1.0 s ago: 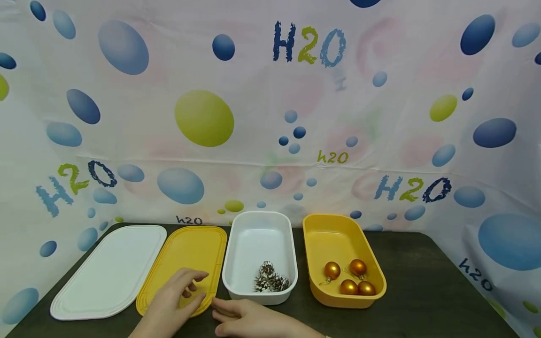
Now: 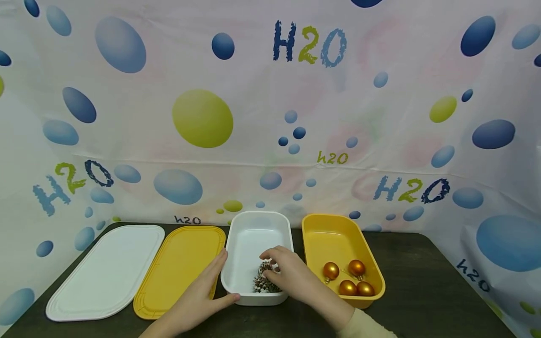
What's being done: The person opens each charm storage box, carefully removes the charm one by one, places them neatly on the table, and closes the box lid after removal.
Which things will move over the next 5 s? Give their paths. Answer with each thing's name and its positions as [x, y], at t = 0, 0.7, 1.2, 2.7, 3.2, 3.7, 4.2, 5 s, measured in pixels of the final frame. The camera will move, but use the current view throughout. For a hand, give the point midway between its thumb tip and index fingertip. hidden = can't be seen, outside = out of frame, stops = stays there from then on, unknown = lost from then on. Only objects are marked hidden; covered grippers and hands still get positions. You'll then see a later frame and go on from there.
white-tipped pine cone ornament: [265, 269] [267, 267] [262, 261] [233, 335] [231, 334] [237, 325] stops
right hand: [260, 268] [261, 271] [261, 264] [238, 335] [235, 334] [243, 323] [254, 282] [254, 285]

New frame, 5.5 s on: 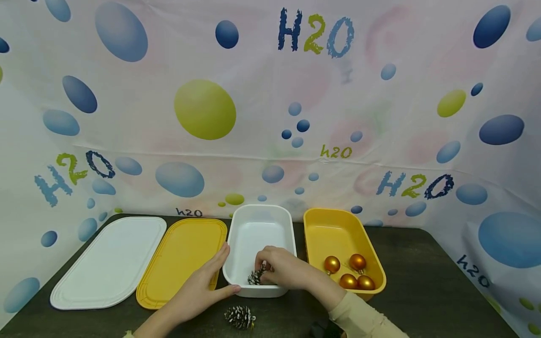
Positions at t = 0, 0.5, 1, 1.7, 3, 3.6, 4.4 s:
white-tipped pine cone ornament: [258, 276] [264, 267] [269, 289] [273, 318] [270, 314] stops
right hand: [258, 277] [259, 267] [270, 291] [269, 320] [270, 315] [276, 297] [269, 274]

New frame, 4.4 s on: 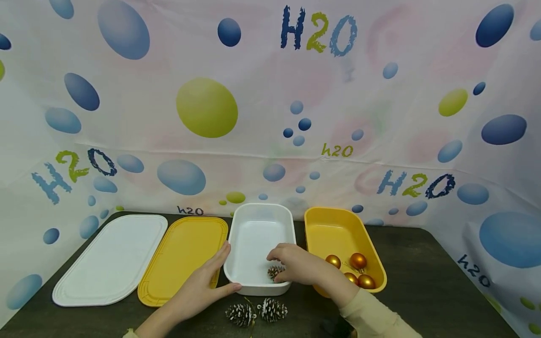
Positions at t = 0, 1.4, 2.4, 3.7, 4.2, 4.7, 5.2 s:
white-tipped pine cone ornament: [276, 273] [293, 283] [302, 312] [305, 317] stops
right hand: [270, 273] [288, 291] [297, 318] [347, 265] [367, 264] stops

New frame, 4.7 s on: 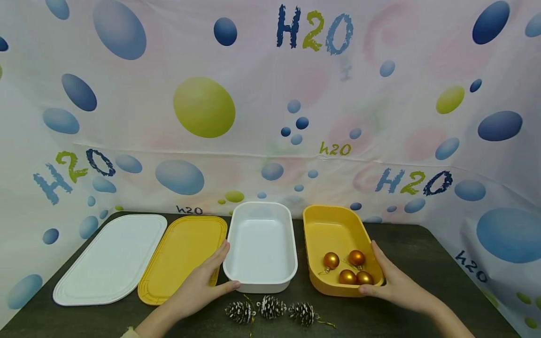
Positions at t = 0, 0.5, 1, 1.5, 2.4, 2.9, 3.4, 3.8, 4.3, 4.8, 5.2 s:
gold ball ornament: [330, 260] [330, 260] [330, 260] [330, 260] [330, 260] [332, 260] [334, 262] [341, 256] [332, 247] [289, 264] [252, 300]

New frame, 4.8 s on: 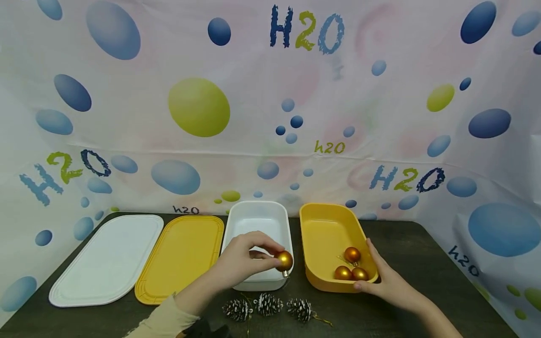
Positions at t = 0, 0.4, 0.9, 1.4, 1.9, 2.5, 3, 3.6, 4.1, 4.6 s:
gold ball ornament: [284, 261] [248, 297] [231, 324] [228, 322] [231, 323] [232, 325] stops
left hand: [283, 258] [245, 294] [229, 320] [230, 320] [232, 321] [232, 322] [232, 323] [241, 296] [274, 280] [303, 270]

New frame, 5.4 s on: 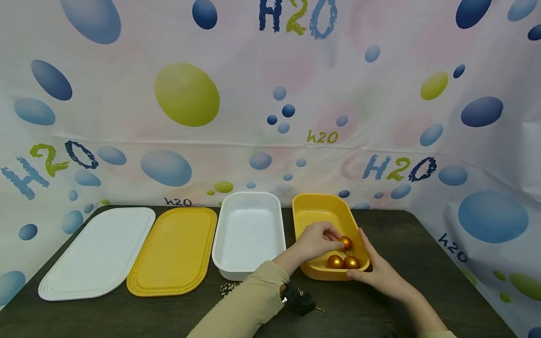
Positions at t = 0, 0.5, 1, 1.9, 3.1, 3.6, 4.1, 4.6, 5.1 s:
gold ball ornament: [335, 263] [335, 263] [335, 262] [340, 259] [289, 261] [252, 295] [246, 307] stops
left hand: [342, 244] [341, 252] [341, 262] [344, 257] [291, 255] [256, 292] [252, 313] stops

